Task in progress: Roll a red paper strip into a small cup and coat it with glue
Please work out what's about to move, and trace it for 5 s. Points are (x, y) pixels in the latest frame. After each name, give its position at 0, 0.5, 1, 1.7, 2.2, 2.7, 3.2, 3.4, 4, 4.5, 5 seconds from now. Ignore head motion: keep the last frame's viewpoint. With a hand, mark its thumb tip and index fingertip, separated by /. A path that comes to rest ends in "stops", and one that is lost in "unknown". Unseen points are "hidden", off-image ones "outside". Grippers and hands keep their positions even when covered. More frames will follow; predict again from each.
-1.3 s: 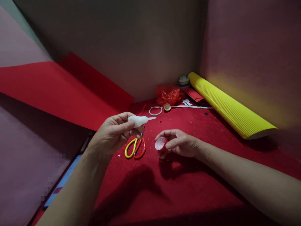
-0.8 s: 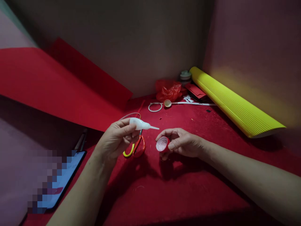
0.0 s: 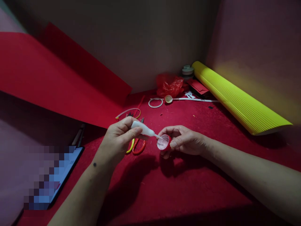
white glue bottle: (142, 129) (144, 132) (144, 134) (146, 136) (147, 138) (144, 137) (145, 139) (150, 140) (150, 139) (130, 126) (131, 125)
left hand: (145, 128)/(146, 129) (148, 132)/(147, 133) (146, 134)/(147, 135) (147, 138)/(149, 141) (145, 140)/(148, 142) (143, 139)/(149, 140) (146, 140)/(149, 144) (149, 143)/(152, 145) (148, 142)/(152, 144) (132, 125)/(135, 128) (130, 123)/(132, 124)

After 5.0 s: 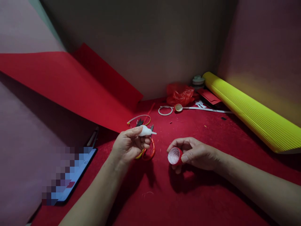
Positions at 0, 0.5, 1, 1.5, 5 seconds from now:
white glue bottle: (145, 131) (145, 129) (146, 126) (149, 127) (165, 177)
small red paper cup: (175, 157) (175, 150) (178, 139) (179, 137) (187, 139)
scissors with yellow and red handles: (146, 151) (146, 151) (146, 151) (146, 151) (126, 204)
left hand: (144, 130)/(146, 130) (143, 128)/(145, 128) (145, 129)/(148, 123) (149, 131)/(151, 126) (130, 210)/(127, 214)
right hand: (182, 162)/(170, 152) (183, 157)/(169, 142) (178, 145)/(174, 134) (180, 141)/(175, 131) (152, 175)/(143, 174)

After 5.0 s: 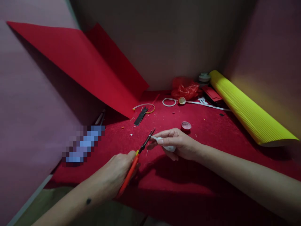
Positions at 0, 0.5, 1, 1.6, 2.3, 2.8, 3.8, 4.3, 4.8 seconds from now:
white glue bottle: (167, 146) outside outside (178, 128) (178, 124) (169, 116) (161, 114) (160, 115) (164, 114)
scissors with yellow and red handles: (135, 162) (106, 194) outside (151, 119) (149, 117) stops
right hand: (157, 143)/(149, 143) outside outside (176, 131)/(171, 120) (174, 126)/(175, 120) (189, 125)/(185, 110) (184, 129)/(181, 120) (183, 130)/(180, 121) (183, 135)/(178, 124)

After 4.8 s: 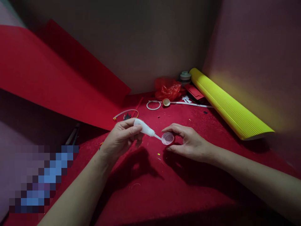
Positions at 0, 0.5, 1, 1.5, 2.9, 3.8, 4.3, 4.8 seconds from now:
white glue bottle: (144, 127) (142, 131) (145, 133) (147, 134) (145, 136) (150, 139) (147, 137) (150, 137)
small red paper cup: (168, 139) (162, 142) (163, 144) (162, 145) (164, 147) stops
left hand: (142, 127)/(145, 128) (143, 131)/(143, 137) (147, 134)/(148, 138) (149, 135)/(148, 141) (145, 136)/(148, 140) (150, 140)/(153, 144) (147, 139)/(149, 145) (152, 137)/(154, 142)
right hand: (170, 146)/(162, 134) (163, 151)/(156, 135) (162, 153)/(156, 139) (161, 156)/(157, 141) (161, 159)/(157, 143) (162, 160)/(162, 140) stops

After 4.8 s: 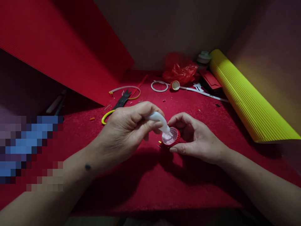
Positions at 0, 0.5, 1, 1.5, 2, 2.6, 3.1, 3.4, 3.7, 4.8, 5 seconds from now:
white glue bottle: (159, 120) (156, 121) (157, 123) (158, 124) (159, 127) (160, 127) (161, 127) (161, 129) (161, 128) (153, 121) (157, 122)
small red paper cup: (171, 137) (171, 139) (171, 140) (170, 141) (169, 142) (169, 142) (169, 142) (168, 143) (168, 142) stops
left hand: (162, 121)/(164, 127) (155, 123)/(160, 128) (155, 123)/(162, 129) (154, 126)/(161, 132) (152, 129)/(160, 134) (153, 130)/(160, 133) (153, 131)/(160, 134) (156, 131)/(164, 134) (155, 130)/(163, 134) (155, 124)/(160, 129) (161, 125)/(164, 131)
right hand: (169, 151)/(171, 127) (170, 154)/(170, 128) (169, 156)/(169, 130) (168, 155)/(169, 129) (167, 156)/(168, 131) (168, 156)/(168, 131) (167, 158)/(167, 130) (166, 158)/(167, 131) (167, 157)/(167, 130) stops

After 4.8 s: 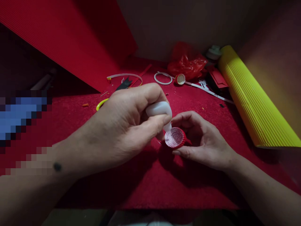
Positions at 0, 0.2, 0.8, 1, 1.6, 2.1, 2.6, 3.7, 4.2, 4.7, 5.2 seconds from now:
white glue bottle: (161, 112) (166, 114) (166, 112) (166, 115) (169, 120) (170, 120) stops
left hand: (164, 116)/(169, 122) (171, 118)/(175, 126) (170, 116)/(175, 127) (168, 119)/(173, 128) (170, 120)/(172, 130) (170, 121)/(173, 133) (169, 122)/(172, 130) (174, 120)/(173, 130) (172, 126)/(173, 132) (176, 126)/(170, 137) (173, 125)/(174, 135)

